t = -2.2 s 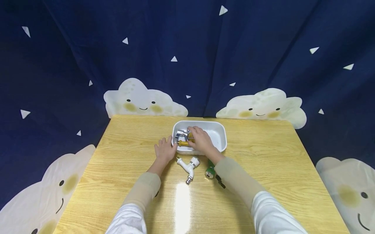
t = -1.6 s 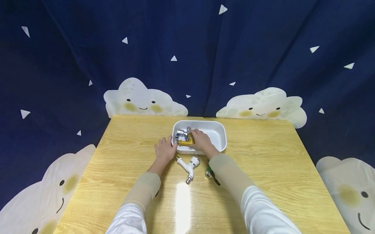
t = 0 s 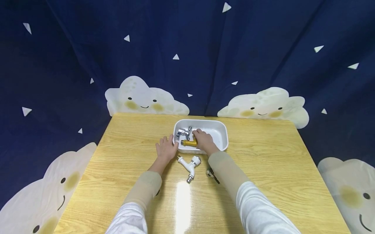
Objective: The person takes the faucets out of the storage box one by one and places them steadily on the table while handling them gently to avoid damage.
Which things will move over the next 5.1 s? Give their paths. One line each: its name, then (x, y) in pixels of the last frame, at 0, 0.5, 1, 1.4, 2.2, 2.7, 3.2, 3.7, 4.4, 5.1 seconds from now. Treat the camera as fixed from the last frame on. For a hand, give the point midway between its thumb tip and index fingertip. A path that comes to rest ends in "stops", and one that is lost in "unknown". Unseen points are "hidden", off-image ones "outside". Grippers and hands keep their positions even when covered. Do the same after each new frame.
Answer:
yellow faucet: (193, 144) (195, 143) (195, 143) (196, 143) (201, 136) (205, 137) (210, 143) (215, 152) (219, 163) (219, 171)
right hand: (196, 139) (198, 140) (198, 140) (199, 139) (204, 133) (207, 134) (212, 140) (216, 149) (220, 160) (221, 168)

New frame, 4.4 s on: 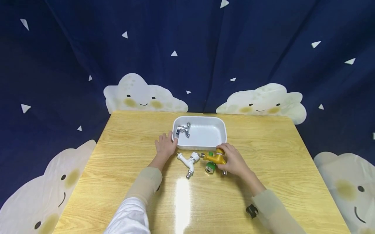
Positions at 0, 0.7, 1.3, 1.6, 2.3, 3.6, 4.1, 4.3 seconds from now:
yellow faucet: (217, 159) (218, 167) (218, 173) (218, 177) (217, 181) stops
right hand: (218, 156) (219, 164) (219, 170) (219, 173) (218, 177) (218, 180) stops

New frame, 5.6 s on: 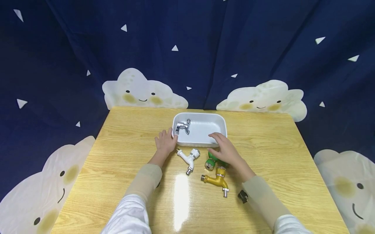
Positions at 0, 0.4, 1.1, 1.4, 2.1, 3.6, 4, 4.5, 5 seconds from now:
chrome faucet: (183, 126) (183, 126) (183, 126) (183, 126) (183, 127) (185, 127) (188, 129) (191, 131) (192, 131)
right hand: (210, 142) (202, 134) (192, 129) (188, 128) (183, 129) (187, 135) (191, 135) (193, 138) (193, 139)

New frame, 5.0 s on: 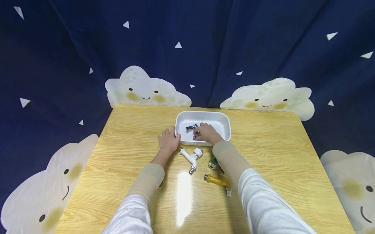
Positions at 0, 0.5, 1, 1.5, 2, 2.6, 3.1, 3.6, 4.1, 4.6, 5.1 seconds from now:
chrome faucet: (196, 130) (195, 130) (194, 131) (195, 132) (197, 132) (198, 131) (197, 127) (197, 127) (195, 133) (195, 143) (195, 155)
right hand: (197, 138) (197, 132) (194, 131) (194, 132) (195, 133) (198, 132) (195, 129) (195, 128) (193, 134) (193, 144) (193, 156)

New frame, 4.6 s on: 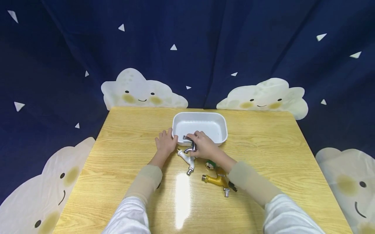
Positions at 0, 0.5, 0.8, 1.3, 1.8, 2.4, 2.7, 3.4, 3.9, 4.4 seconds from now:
chrome faucet: (192, 144) (192, 156) (191, 164) (189, 172) (188, 177) (190, 179) (190, 181) stops
right hand: (190, 145) (190, 157) (188, 163) (186, 171) (186, 176) (187, 179) (187, 180) stops

